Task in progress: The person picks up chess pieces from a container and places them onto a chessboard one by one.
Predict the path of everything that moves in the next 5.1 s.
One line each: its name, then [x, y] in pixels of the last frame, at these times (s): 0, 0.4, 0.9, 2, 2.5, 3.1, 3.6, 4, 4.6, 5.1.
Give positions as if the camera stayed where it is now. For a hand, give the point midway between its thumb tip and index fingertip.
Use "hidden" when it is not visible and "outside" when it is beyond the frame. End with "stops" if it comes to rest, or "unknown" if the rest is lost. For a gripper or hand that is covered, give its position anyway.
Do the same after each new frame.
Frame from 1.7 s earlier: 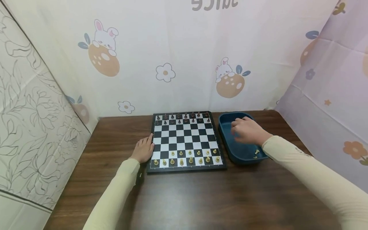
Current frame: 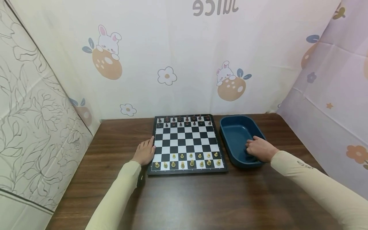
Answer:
gold chess pawn: hidden hidden hidden [241, 143] [222, 137] [185, 143] [178, 148] [172, 152] [165, 157] [165, 157]
right hand: [257, 154] [258, 154] [258, 153] [247, 142] [227, 136] [190, 144] [171, 152] [169, 155] [193, 143] [234, 141]

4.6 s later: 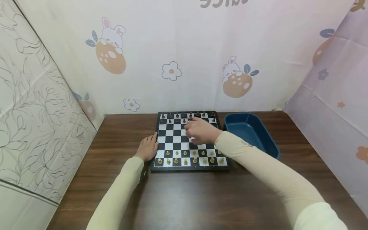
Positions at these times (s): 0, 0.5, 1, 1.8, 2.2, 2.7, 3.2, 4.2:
gold chess pawn: [262, 161] [262, 161] [262, 161] hidden hidden hidden hidden [258, 152]
right hand: [196, 140] [239, 140] [254, 155] [260, 158] [266, 158] [266, 155] [267, 156] [265, 151]

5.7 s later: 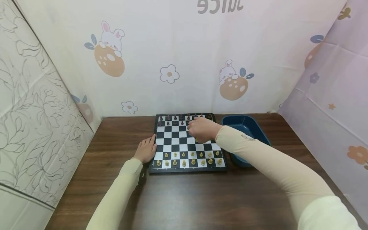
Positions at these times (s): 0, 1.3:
right hand: [201, 139] [163, 152]

